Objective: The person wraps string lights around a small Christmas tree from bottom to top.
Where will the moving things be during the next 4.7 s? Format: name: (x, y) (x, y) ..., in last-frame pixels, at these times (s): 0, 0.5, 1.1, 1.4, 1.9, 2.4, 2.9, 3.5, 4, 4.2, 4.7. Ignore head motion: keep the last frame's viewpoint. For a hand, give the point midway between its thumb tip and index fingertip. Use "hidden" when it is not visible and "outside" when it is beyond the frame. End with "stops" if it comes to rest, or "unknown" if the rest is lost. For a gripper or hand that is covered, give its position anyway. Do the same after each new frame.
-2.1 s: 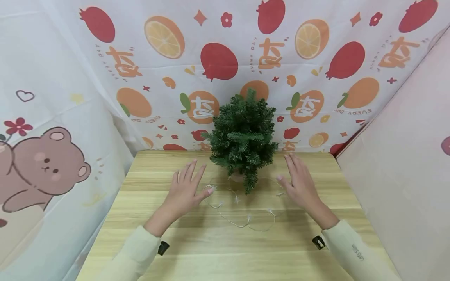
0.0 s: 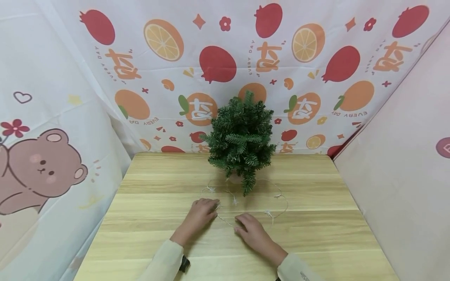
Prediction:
white star string lights: (232, 221) (234, 219) (236, 221) (236, 220) (236, 225) (233, 230) (229, 230) (235, 225) (241, 222) (241, 217) (240, 214)
left hand: (206, 209) (207, 217) (213, 221) (217, 221) (219, 224) (215, 227) (212, 227) (210, 225) (207, 219) (205, 216) (198, 203)
right hand: (223, 224) (221, 226) (219, 226) (220, 221) (218, 227) (216, 243) (220, 241) (229, 226) (235, 222) (237, 220) (245, 214)

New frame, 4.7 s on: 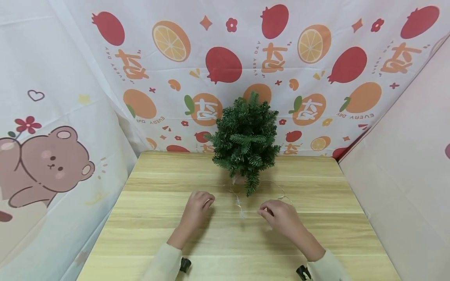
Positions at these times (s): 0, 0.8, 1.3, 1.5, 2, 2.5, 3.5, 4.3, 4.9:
white star string lights: (243, 210) (246, 191) (256, 183) (261, 181) (269, 178) (272, 178) (274, 175) (262, 184) (262, 187)
left hand: (202, 202) (201, 178) (210, 172) (215, 171) (221, 175) (223, 176) (220, 178) (242, 185) (250, 188)
right hand: (248, 214) (259, 200) (272, 189) (277, 184) (286, 177) (287, 173) (287, 167) (264, 182) (250, 189)

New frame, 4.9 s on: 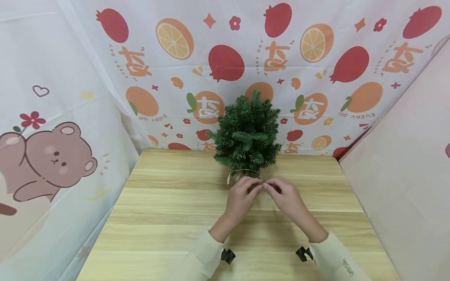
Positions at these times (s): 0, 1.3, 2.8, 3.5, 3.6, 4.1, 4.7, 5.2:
white star string lights: (263, 184) (272, 190) (275, 190) (276, 188) (276, 187) (281, 185) (296, 187) (308, 183)
left hand: (252, 186) (243, 186) (239, 186) (239, 186) (238, 186) (237, 185) (261, 181) (277, 176)
right hand: (252, 187) (273, 194) (306, 192) (319, 187) (323, 187) (341, 187) (352, 179) (352, 177)

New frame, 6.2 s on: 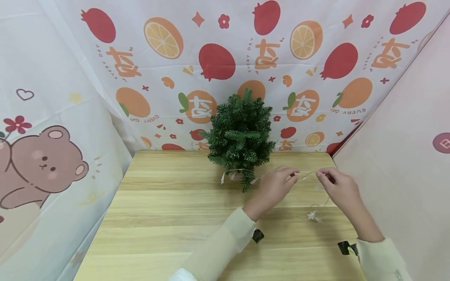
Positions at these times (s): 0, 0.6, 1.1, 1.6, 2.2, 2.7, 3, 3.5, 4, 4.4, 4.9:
white star string lights: (302, 178) (303, 176) (308, 164) (309, 155) (314, 144) (311, 126) (307, 122) (294, 114) (287, 115) (274, 123) (261, 127)
left hand: (290, 175) (300, 171) (296, 161) (300, 150) (302, 131) (299, 106) (295, 97) (281, 84) (273, 77) (259, 78) (249, 75)
right hand: (307, 175) (299, 172) (304, 175) (307, 171) (306, 179) (304, 179) (301, 177) (292, 180) (278, 182) (263, 179) (250, 167)

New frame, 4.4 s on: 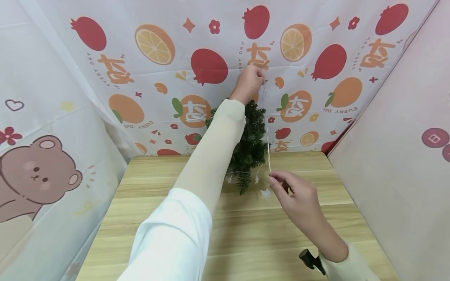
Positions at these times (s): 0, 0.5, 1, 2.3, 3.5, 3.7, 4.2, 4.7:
white star string lights: (267, 125) (254, 129) (241, 127) (200, 136) (200, 149) (201, 154) (204, 157) (212, 155)
left hand: (252, 81) (241, 78) (227, 77) (195, 93) (195, 111) (192, 112) (181, 128) (195, 148)
right hand: (258, 180) (245, 169) (230, 164) (180, 174) (184, 173) (188, 174) (205, 180) (213, 174)

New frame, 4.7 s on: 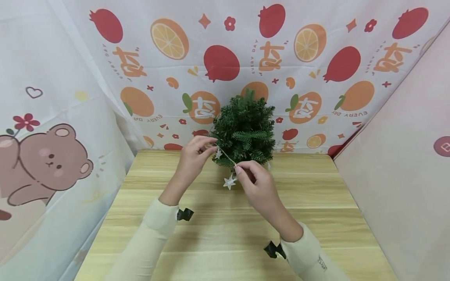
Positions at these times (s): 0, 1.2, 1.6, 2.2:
white star string lights: (221, 152) (234, 158) (241, 154) (243, 144)
right hand: (223, 170) (248, 180) (264, 167) (277, 139)

